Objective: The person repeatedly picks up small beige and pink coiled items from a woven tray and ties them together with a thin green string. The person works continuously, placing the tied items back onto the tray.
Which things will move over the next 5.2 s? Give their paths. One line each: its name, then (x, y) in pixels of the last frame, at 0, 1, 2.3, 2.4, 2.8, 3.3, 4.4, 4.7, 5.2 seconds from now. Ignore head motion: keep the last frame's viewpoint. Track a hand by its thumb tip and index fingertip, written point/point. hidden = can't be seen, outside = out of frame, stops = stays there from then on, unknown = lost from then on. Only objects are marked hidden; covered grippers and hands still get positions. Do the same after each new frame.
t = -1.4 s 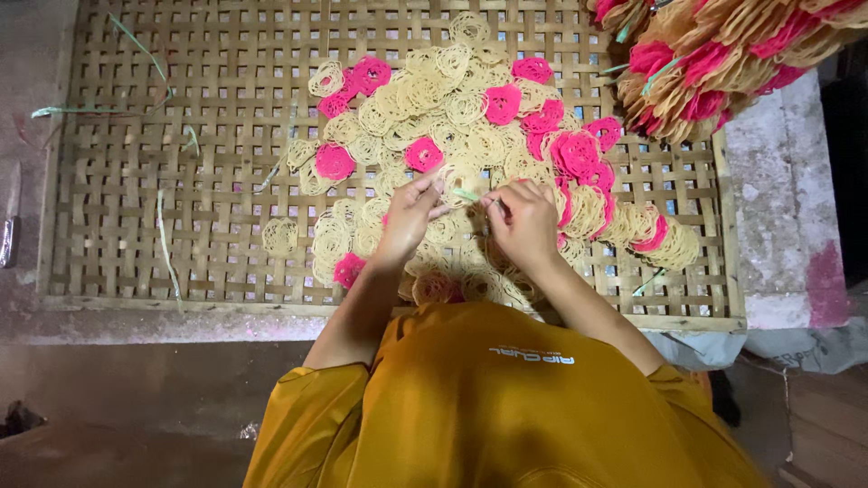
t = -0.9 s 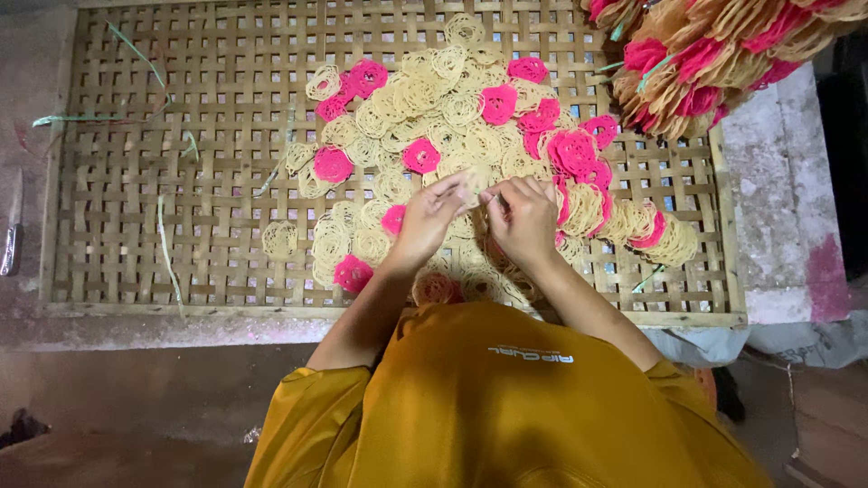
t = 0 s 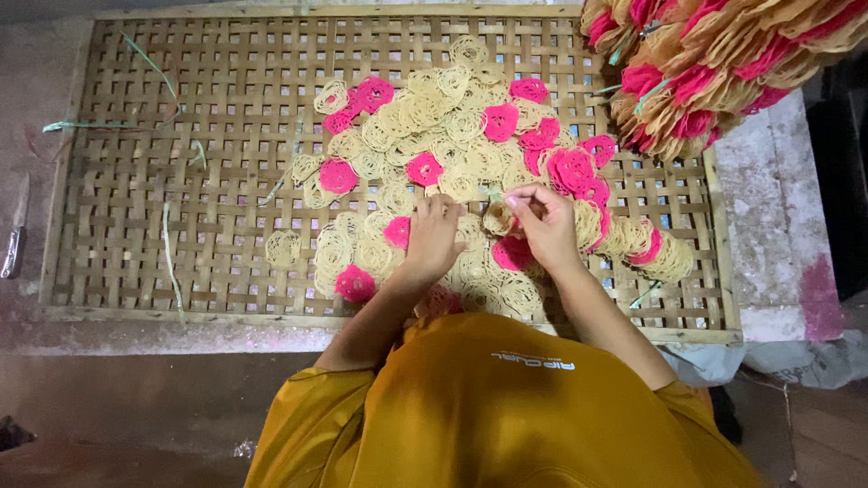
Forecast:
green string with threaded coils: (500, 213) (489, 217) (493, 211) (493, 209) (495, 210) (498, 213) (481, 219) (477, 220) (486, 218)
beige coiled cracker: hidden hidden (461, 185) (462, 182) (467, 181) (483, 192) hidden hidden hidden
beige coiled cracker: hidden hidden hidden hidden hidden hidden (440, 215) (451, 205) (473, 205)
left hand: (462, 244)/(458, 211) (463, 206)/(474, 183) (451, 183)/(459, 169) (451, 193)/(458, 175) (454, 186)/(462, 165) (474, 201)/(480, 179) (434, 218)/(433, 213) (437, 192)/(451, 180) (467, 199)/(486, 185)
right hand: (510, 200)/(507, 198) (483, 210)/(490, 208) (496, 204)/(497, 203) (495, 202)/(496, 202) (499, 196)/(504, 201) (491, 196)/(500, 201) (486, 213)/(481, 213) stops

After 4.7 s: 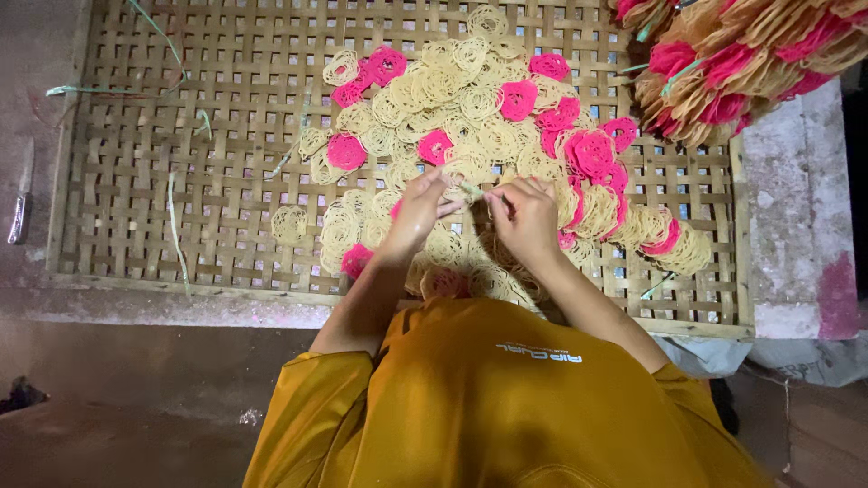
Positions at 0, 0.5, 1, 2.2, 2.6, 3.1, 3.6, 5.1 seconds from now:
beige coiled cracker: (461, 186) (484, 187) hidden hidden hidden hidden hidden hidden
beige coiled cracker: hidden hidden hidden (388, 147) (436, 161) (468, 171) (482, 176) hidden
left hand: (446, 172)/(462, 160) (478, 181)/(497, 166) (490, 179)/(505, 149) (403, 157)/(400, 145) (425, 152)/(437, 137) (460, 164)/(469, 145) (472, 179)/(483, 155) (448, 167)/(456, 154)

